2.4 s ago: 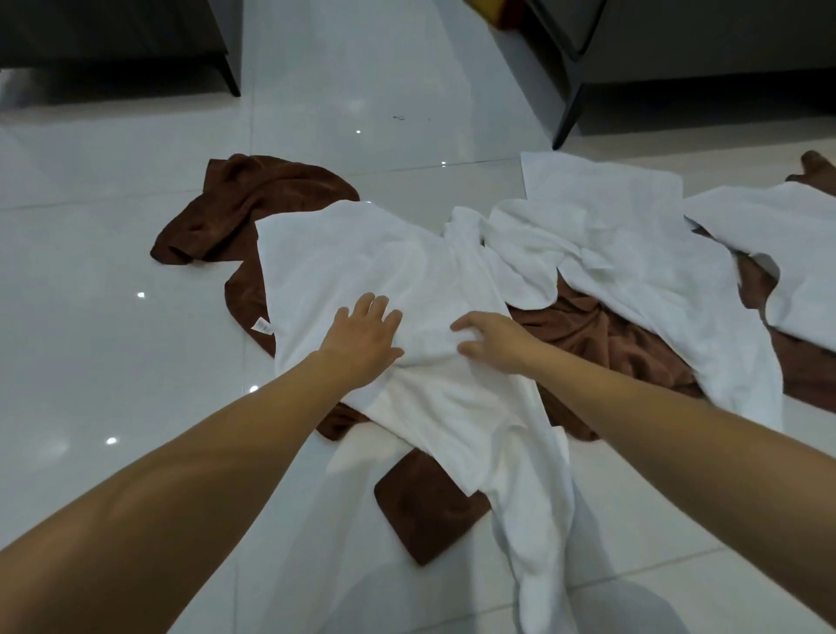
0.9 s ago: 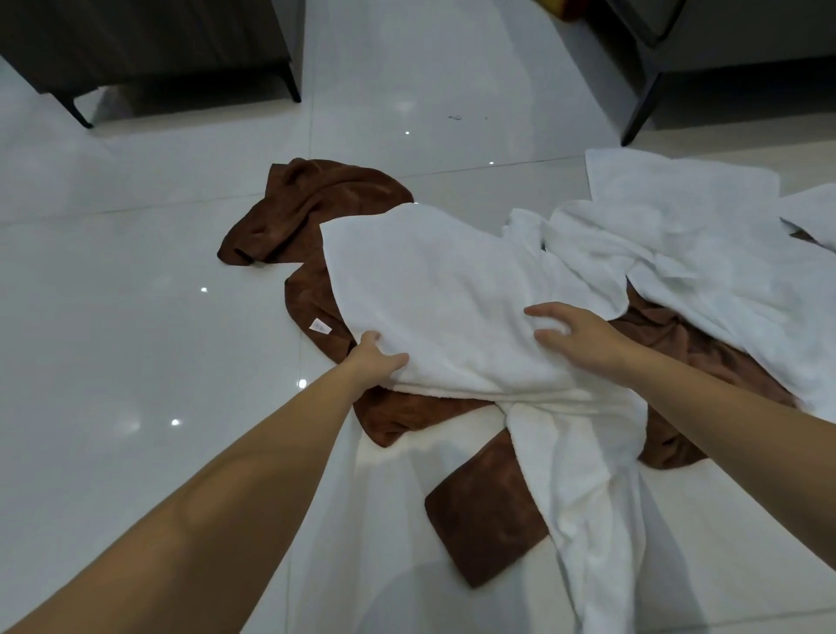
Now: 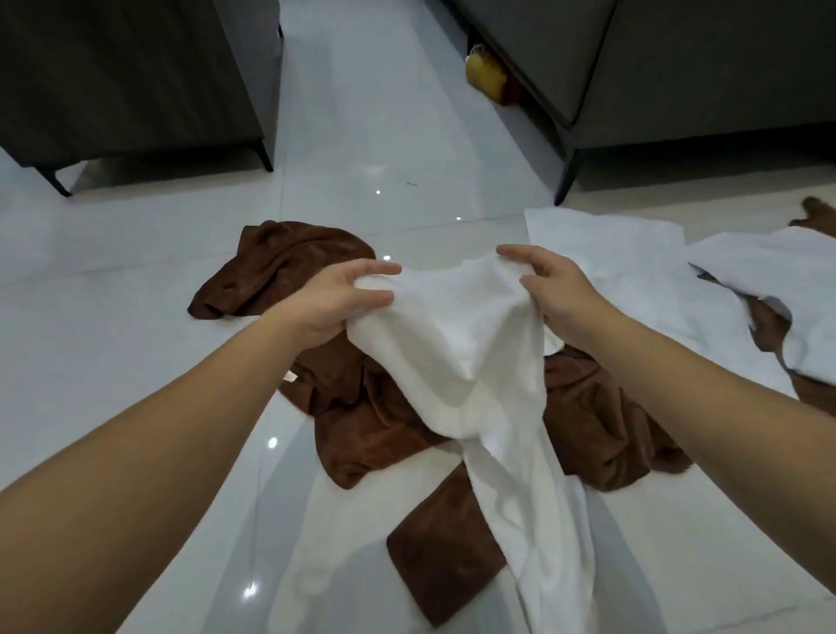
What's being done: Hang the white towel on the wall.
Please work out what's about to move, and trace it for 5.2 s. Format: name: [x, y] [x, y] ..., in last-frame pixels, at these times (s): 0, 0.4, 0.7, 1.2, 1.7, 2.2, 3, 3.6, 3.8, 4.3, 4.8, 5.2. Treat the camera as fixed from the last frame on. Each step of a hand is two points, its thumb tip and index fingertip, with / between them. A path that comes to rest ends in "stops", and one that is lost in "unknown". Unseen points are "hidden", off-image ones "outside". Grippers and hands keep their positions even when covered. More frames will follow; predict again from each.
white towel: [451, 340] [449, 337] [448, 349] [458, 245] [460, 177] [470, 208] [485, 165] hidden hidden hidden hidden hidden
left hand: [393, 296]/[403, 274] [319, 205]/[340, 188] [300, 215]/[322, 213] [311, 163]/[328, 116] [260, 24]/outside [266, 57]/[212, 10] [312, 58]/[314, 45] unknown
right hand: [529, 284]/[497, 250] [589, 283]/[535, 257] [582, 301]/[519, 281] [642, 124]/[654, 46] [676, 68]/[659, 21] [706, 57]/[693, 12] [689, 35]/[693, 37] unknown

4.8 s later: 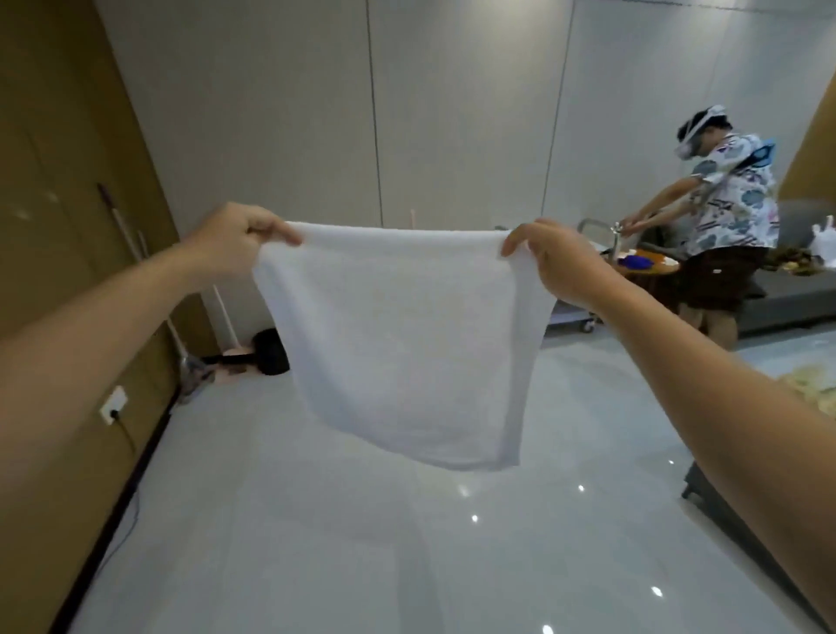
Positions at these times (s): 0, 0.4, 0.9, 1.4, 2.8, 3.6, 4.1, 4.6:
white towel: [408, 340] [252, 310] [217, 274] [170, 268] outside outside outside outside
left hand: [270, 233]/[298, 238] [134, 206]/[130, 204] [70, 205]/[70, 200] [12, 206]/[1, 192] outside outside outside outside
right hand: [543, 246]/[506, 256] [322, 214]/[326, 210] [280, 193]/[277, 194] [217, 189]/[211, 182] outside outside outside outside

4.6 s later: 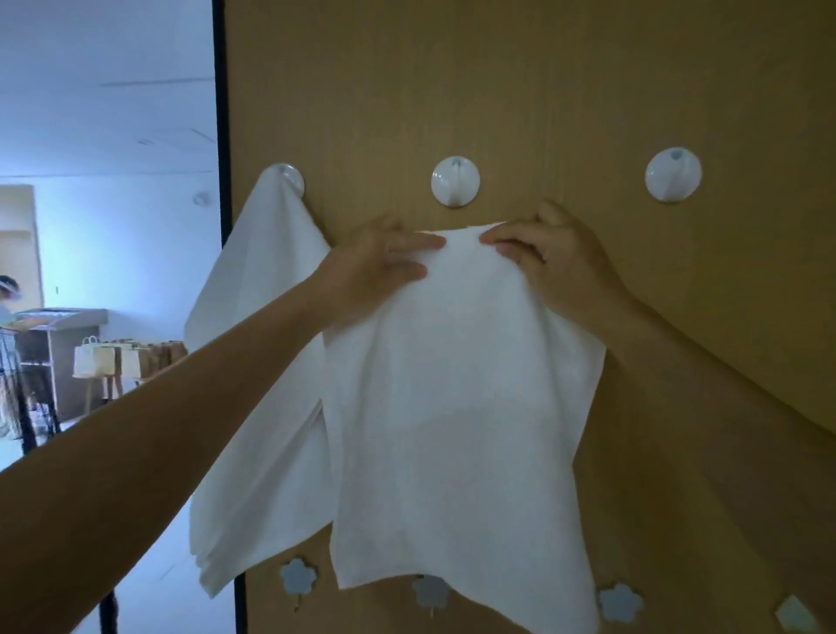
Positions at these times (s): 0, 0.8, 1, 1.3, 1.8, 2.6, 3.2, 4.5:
white towel: [457, 418] [438, 348] [442, 360] [434, 370] [443, 377] [444, 394] [430, 405] [480, 420]
left hand: [424, 266]/[443, 237] [401, 173]/[428, 149] [401, 193]/[427, 169] [428, 194]/[446, 213] [447, 206]/[444, 239] [440, 234]/[438, 198] [447, 240]/[429, 206] outside
right hand: [500, 244]/[482, 235] [473, 158]/[470, 152] [476, 183]/[461, 165] [466, 175]/[458, 180] [468, 196]/[470, 209] [485, 218]/[490, 199] [465, 231]/[487, 191] outside

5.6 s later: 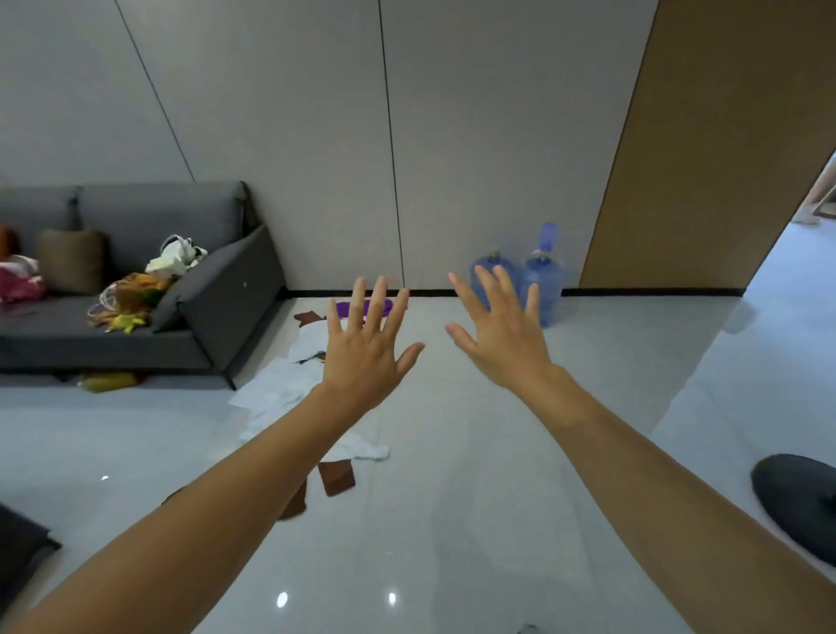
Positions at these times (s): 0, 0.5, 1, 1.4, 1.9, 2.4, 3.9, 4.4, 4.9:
white towel: [350, 447] [350, 447] [350, 447] [350, 447] [350, 447] [350, 447] [350, 447] [324, 451] [303, 439]
left hand: [422, 337]/[400, 287] [379, 302]/[348, 286] [299, 321]/[273, 312] [252, 317]/[226, 312] [262, 367]/[241, 370] [282, 434]/[264, 429] [304, 438]/[302, 442] [311, 435]/[306, 439] [266, 425]/[263, 424]
right hand: [450, 320]/[456, 270] [388, 296]/[382, 259] [309, 302]/[298, 277] [259, 299]/[248, 281] [269, 359]/[256, 351] [284, 430]/[272, 419] [312, 423]/[301, 421] [314, 420]/[303, 419] [285, 407]/[280, 407]

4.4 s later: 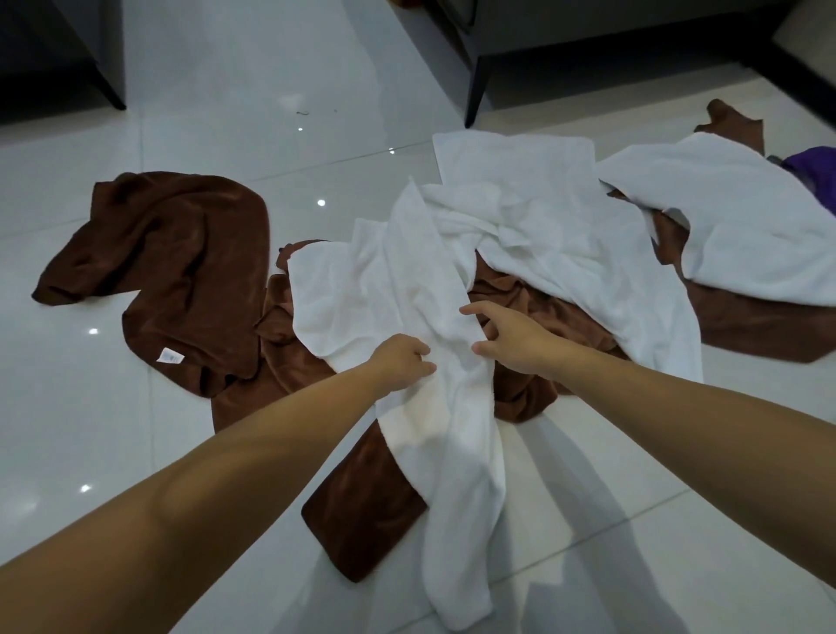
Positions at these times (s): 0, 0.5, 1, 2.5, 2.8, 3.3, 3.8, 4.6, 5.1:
white towel: [441, 392] [415, 345] [353, 236] outside outside hidden hidden hidden hidden
left hand: [433, 361]/[424, 348] [345, 227]/[341, 215] [100, 87]/[95, 56] outside unknown
right hand: [471, 344]/[460, 309] [440, 236]/[434, 222] [509, 113]/[478, 114] outside unknown

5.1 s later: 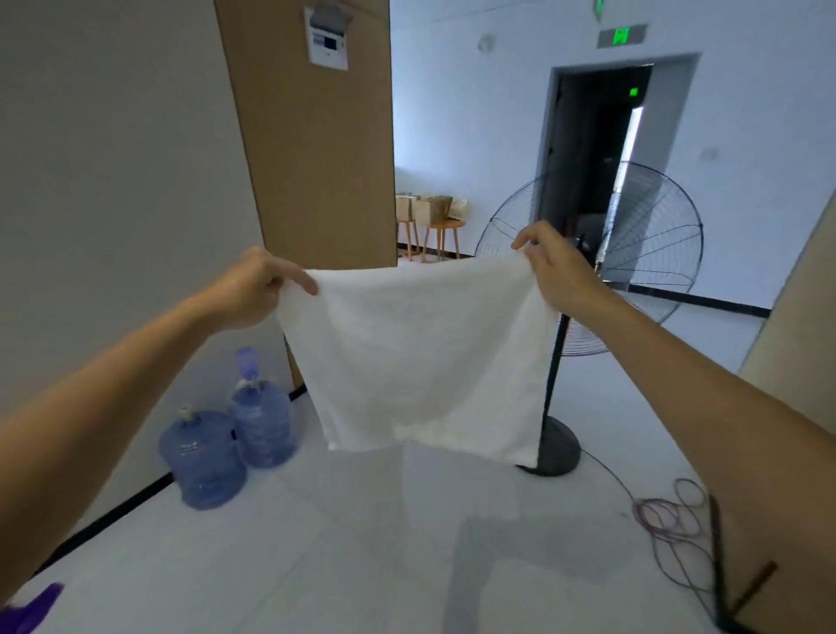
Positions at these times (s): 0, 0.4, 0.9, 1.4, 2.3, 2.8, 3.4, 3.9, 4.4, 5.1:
white towel: [425, 356] [660, 449] outside outside hidden outside outside outside outside outside
left hand: [264, 275]/[314, 291] [559, 280]/[545, 275] [765, 302]/[829, 324] outside unknown
right hand: [534, 246]/[516, 249] [797, 297]/[799, 280] outside unknown

